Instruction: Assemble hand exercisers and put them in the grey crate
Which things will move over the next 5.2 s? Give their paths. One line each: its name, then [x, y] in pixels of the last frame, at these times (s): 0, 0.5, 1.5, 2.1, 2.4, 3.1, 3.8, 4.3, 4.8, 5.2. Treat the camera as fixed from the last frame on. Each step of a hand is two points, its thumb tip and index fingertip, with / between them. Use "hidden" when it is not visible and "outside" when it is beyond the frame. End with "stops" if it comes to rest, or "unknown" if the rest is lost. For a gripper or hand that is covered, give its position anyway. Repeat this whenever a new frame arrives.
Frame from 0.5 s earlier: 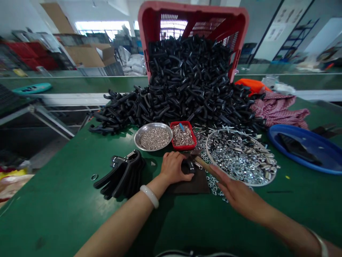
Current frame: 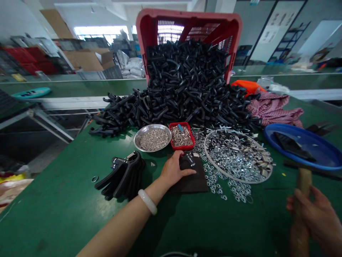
black exerciser handle with spring: [187, 161] [194, 159] [188, 182] [189, 183] [189, 183] [193, 178] [196, 173] [195, 173] [193, 177] [191, 192]
black exerciser handle: hidden hidden hidden [121, 139] [122, 140] [175, 185] [178, 178] [179, 176] [177, 178] [174, 191]
left hand: [195, 173]/[184, 154] [190, 158]/[191, 158] [117, 130]/[109, 130] [116, 134]/[111, 138] [117, 130]/[115, 133] [185, 147]/[185, 155] [190, 142]/[189, 153] [188, 147]/[192, 158] [188, 150]/[188, 162] [189, 160]/[188, 171]
right hand: [291, 182]/[299, 179] [200, 154]/[191, 154] [182, 164]/[185, 168] [184, 168]/[185, 168] [185, 166]/[187, 168] [194, 162]/[198, 164] [196, 156]/[196, 156] [190, 160]/[196, 163] [190, 166]/[191, 167] [189, 176]/[191, 177]

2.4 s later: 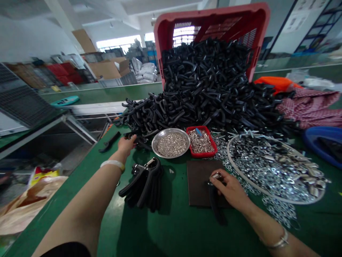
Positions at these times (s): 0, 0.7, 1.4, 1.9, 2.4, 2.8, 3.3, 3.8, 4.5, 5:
black exerciser handle with spring: [215, 196] [223, 194] [227, 187] [223, 186] [221, 191] [218, 207] [216, 177] [210, 172] [206, 179] [206, 179]
black exerciser handle: [140, 143] [202, 201] [206, 192] [205, 189] [204, 191] [199, 205] [207, 169] [203, 164] [200, 168] [200, 168]
left hand: [136, 135]/[134, 137] [217, 158]/[214, 166] [223, 154]/[220, 164] [218, 158]/[220, 169] [217, 160]/[217, 174] [217, 171]/[215, 184] [234, 195]/[209, 157] [222, 189]/[205, 159] [201, 147]/[199, 146] [203, 147]/[200, 146]
right hand: [210, 177]/[211, 179] [228, 176]/[231, 178] [229, 169]/[227, 167] [218, 171]/[224, 175] [219, 178]/[219, 179] [218, 189]/[219, 191] [218, 164]/[214, 168] [219, 146]/[217, 148] [206, 142]/[206, 142] [209, 140]/[209, 140]

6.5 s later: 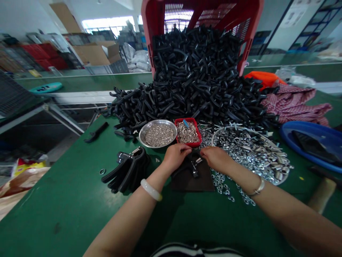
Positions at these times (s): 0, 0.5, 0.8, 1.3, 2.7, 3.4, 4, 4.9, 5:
wooden-handled hammer: [324, 191] [324, 191] [324, 191] [324, 191] [327, 198] [223, 176] [218, 166] outside outside
left hand: [190, 150]/[191, 149] [192, 156]/[190, 156] [192, 155]/[189, 155] [193, 158]/[190, 156] [196, 181]/[192, 152] [196, 182]/[192, 151] [195, 181]/[191, 151] [194, 178]/[192, 160] [193, 178]/[192, 160]
right hand: [205, 155]/[202, 157] [200, 155]/[201, 155] [203, 158]/[200, 156] [204, 158]/[199, 156] [307, 217]/[303, 195] [243, 205]/[239, 182] [237, 198]/[229, 175] unknown

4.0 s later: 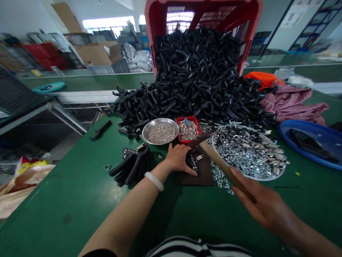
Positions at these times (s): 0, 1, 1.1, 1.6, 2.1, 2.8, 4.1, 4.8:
wooden-handled hammer: [218, 160] [313, 196] stops
black exerciser handle with spring: [192, 161] [196, 162] [197, 161] [197, 163] [195, 165] [192, 165] [191, 167] [190, 167]
blue-handled tweezers: [187, 122] [187, 122] [187, 122] [187, 122] [187, 122] [195, 116] hidden [208, 147]
left hand: [197, 176]/[192, 149] [196, 173]/[194, 157] [195, 173]/[194, 157] [194, 156]/[196, 157] [187, 153]/[183, 145] [190, 155]/[187, 145] stops

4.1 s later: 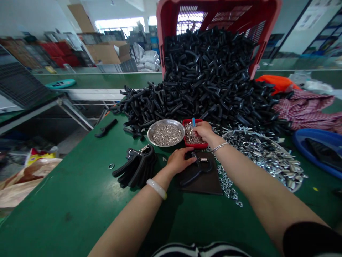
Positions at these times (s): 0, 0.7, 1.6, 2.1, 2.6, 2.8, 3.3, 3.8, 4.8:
black exerciser handle: [189, 157] [188, 156] [189, 156] [188, 156] [189, 156] [189, 156] [185, 162] [185, 162] [193, 163]
blue-handled tweezers: hidden [217, 153] [216, 153] [215, 154] [214, 152] [222, 141] [202, 120] [199, 122] [199, 122]
left hand: [195, 159]/[193, 148] [194, 158]/[192, 149] [194, 158]/[192, 149] [194, 158]/[192, 149] [195, 158]/[192, 149] [194, 158]/[192, 149] [178, 139]/[176, 138] [173, 135]/[172, 137] [196, 158]/[198, 157]

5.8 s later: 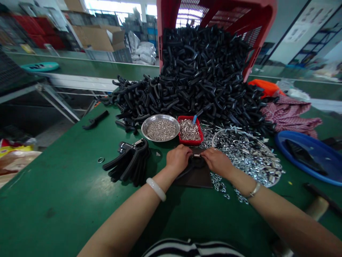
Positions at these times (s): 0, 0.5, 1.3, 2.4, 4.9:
black exerciser handle with spring: [192, 164] [188, 169] [188, 169] [185, 166] [196, 163]
black exerciser handle: [187, 158] hidden hidden hidden [179, 153]
left hand: [190, 153]/[191, 153] [196, 150]/[194, 157] [193, 154]/[189, 161] [182, 153]/[183, 152] [189, 171]/[194, 160]
right hand: [204, 157]/[201, 157] [195, 152]/[193, 152] [192, 158]/[192, 157] [195, 160]/[193, 160] unknown

